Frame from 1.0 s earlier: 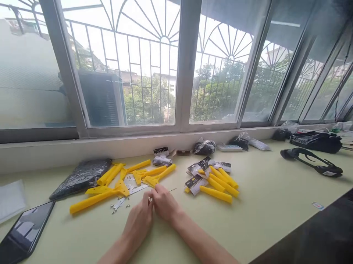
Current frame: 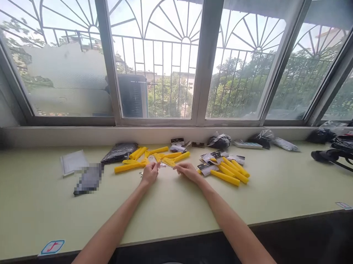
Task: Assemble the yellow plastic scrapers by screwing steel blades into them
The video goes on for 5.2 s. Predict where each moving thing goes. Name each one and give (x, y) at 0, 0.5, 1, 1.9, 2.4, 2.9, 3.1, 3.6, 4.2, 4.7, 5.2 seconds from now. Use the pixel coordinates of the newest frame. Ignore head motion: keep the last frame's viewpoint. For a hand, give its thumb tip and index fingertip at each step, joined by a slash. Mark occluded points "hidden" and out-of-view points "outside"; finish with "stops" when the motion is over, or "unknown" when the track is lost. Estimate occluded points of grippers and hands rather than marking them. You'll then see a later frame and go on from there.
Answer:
left hand: (161, 165)/(160, 164) (164, 167)/(164, 166) (166, 169)/(165, 167) (167, 171)/(167, 169) (167, 170)/(167, 169) (167, 170)/(167, 168) (167, 170)/(167, 168) (168, 171)/(167, 171) (169, 172)/(168, 172) stops

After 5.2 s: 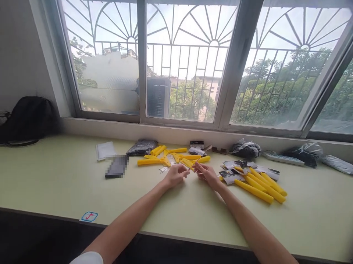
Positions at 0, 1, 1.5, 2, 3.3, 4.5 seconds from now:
small thin screwdriver: (193, 167) (199, 166) (200, 162) (199, 160) hidden hidden
yellow plastic scraper handle: (153, 162) (152, 163) (152, 162) (182, 166) (205, 183) (208, 183)
left hand: (191, 174)/(190, 171) (164, 158)/(162, 154) (162, 160)/(160, 156) (175, 153)/(176, 152) (178, 167)/(177, 162) (190, 167)/(189, 164)
right hand: (192, 168)/(191, 167) (196, 165)/(197, 162) (195, 165)/(196, 162) (197, 161)/(195, 163) (193, 171)/(194, 171) (193, 169)/(193, 173)

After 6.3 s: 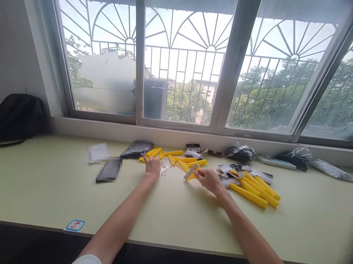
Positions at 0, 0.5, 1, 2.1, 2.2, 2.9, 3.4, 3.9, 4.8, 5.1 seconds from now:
steel scraper blade: (191, 172) (192, 168) (198, 162) (186, 170) (186, 170) (189, 168) stops
yellow plastic clamp plate: hidden (166, 156) (188, 167) (181, 160) (181, 160) (187, 167) (186, 170) stops

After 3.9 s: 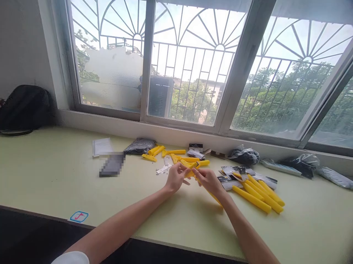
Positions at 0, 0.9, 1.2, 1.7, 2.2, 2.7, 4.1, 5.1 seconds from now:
yellow plastic scraper handle: (206, 188) (203, 187) (203, 187) (204, 187) (204, 188) (209, 179) (199, 189) (187, 189)
steel scraper blade: (194, 166) (192, 166) (194, 166) (194, 167) (194, 167) hidden (190, 176) (174, 198)
yellow plastic clamp plate: (190, 169) (190, 172) (191, 171) (192, 173) (192, 172) (206, 176) (188, 183) (176, 195)
left hand: (190, 168)/(190, 168) (190, 168)/(189, 168) (192, 168)/(192, 168) (193, 172)/(195, 173) (194, 172)/(195, 172) (196, 178)/(204, 176) (191, 180)/(194, 180) (172, 196)/(170, 199)
right hand: (192, 172)/(193, 176) (190, 173)/(193, 177) (192, 173)/(194, 176) (192, 174)/(195, 179) (193, 173)/(197, 179) (204, 178)/(200, 174) (192, 179)/(197, 191) (195, 160)/(191, 163)

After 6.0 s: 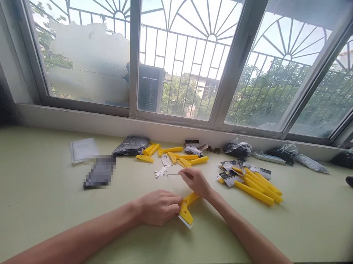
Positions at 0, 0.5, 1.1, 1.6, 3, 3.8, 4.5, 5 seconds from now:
small thin screwdriver: (179, 174) (205, 180) (210, 205) (211, 204) (210, 205) (177, 174) (185, 168) (179, 177)
yellow plastic scraper handle: (190, 199) (195, 195) (195, 195) (196, 195) (198, 196) (191, 201) (190, 197) (190, 198)
steel scraper blade: (185, 222) (185, 220) (186, 219) (188, 216) (188, 222) (192, 226) (189, 217) (191, 217)
yellow plastic clamp plate: (186, 215) (187, 213) (188, 212) (189, 210) (190, 216) (192, 219) (190, 211) (190, 211)
tiny steel screw: (168, 175) (187, 182) (188, 207) (190, 205) (190, 208) hidden hidden hidden
left hand: (178, 210)/(175, 215) (179, 209)/(176, 215) (180, 209)/(177, 214) (180, 211)/(180, 213) (181, 212)/(186, 214) (178, 213)/(187, 214) (179, 209)/(187, 210) (178, 208)/(185, 212)
right hand: (179, 173)/(180, 176) (211, 178)/(206, 182) (213, 201)/(209, 206) (214, 200)/(210, 205) (213, 200)/(210, 206) (178, 173)/(176, 176) (187, 169)/(184, 170) (181, 174)/(179, 179)

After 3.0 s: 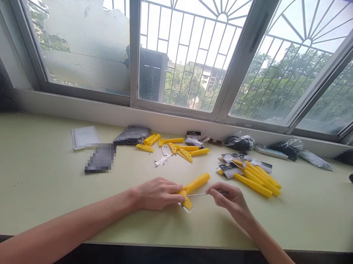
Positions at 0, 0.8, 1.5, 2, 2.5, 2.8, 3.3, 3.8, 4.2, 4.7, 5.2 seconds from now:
small thin screwdriver: (207, 194) (176, 164) (184, 157) (178, 167) (177, 167) (177, 167) (177, 167) (179, 164) (200, 156) (196, 173) (197, 177)
yellow plastic scraper handle: (195, 185) (189, 189) (188, 186) (188, 186) (186, 187) (186, 187) (185, 188) (186, 185) (193, 184) (191, 186) (191, 186)
steel scraper blade: (185, 208) (188, 212) (186, 204) (187, 204) (187, 203) (187, 203) (187, 204) (186, 196) (174, 176) (170, 176) (170, 176)
yellow plastic clamp plate: (186, 203) (188, 206) (187, 199) (187, 199) (187, 198) (187, 199) (187, 199) (186, 192) (176, 180) (173, 181) (173, 182)
tiny steel screw: (186, 196) hidden hidden hidden hidden hidden hidden hidden (174, 188) (170, 188) (171, 188)
tiny steel screw: hidden hidden hidden (165, 167) (165, 167) (165, 167) (164, 167) (167, 165) (185, 154) (177, 170) (178, 173)
left hand: (178, 199)/(183, 201) (175, 200)/(184, 201) (176, 196)/(183, 197) (175, 195)/(182, 199) (175, 196)/(182, 198) (176, 196)/(182, 198) (176, 196)/(182, 199) (173, 194)/(183, 197) (182, 186)/(177, 181) (179, 181)/(175, 176) (180, 182)/(176, 177)
right hand: (210, 189)/(207, 195) (177, 162)/(175, 165) (186, 158)/(183, 160) (180, 164)/(178, 168) (179, 166)/(176, 169) (179, 165)/(177, 170) (178, 165)/(176, 170) (182, 163)/(180, 167) (201, 156)/(196, 157) (200, 173)/(197, 174) (201, 177)/(198, 178)

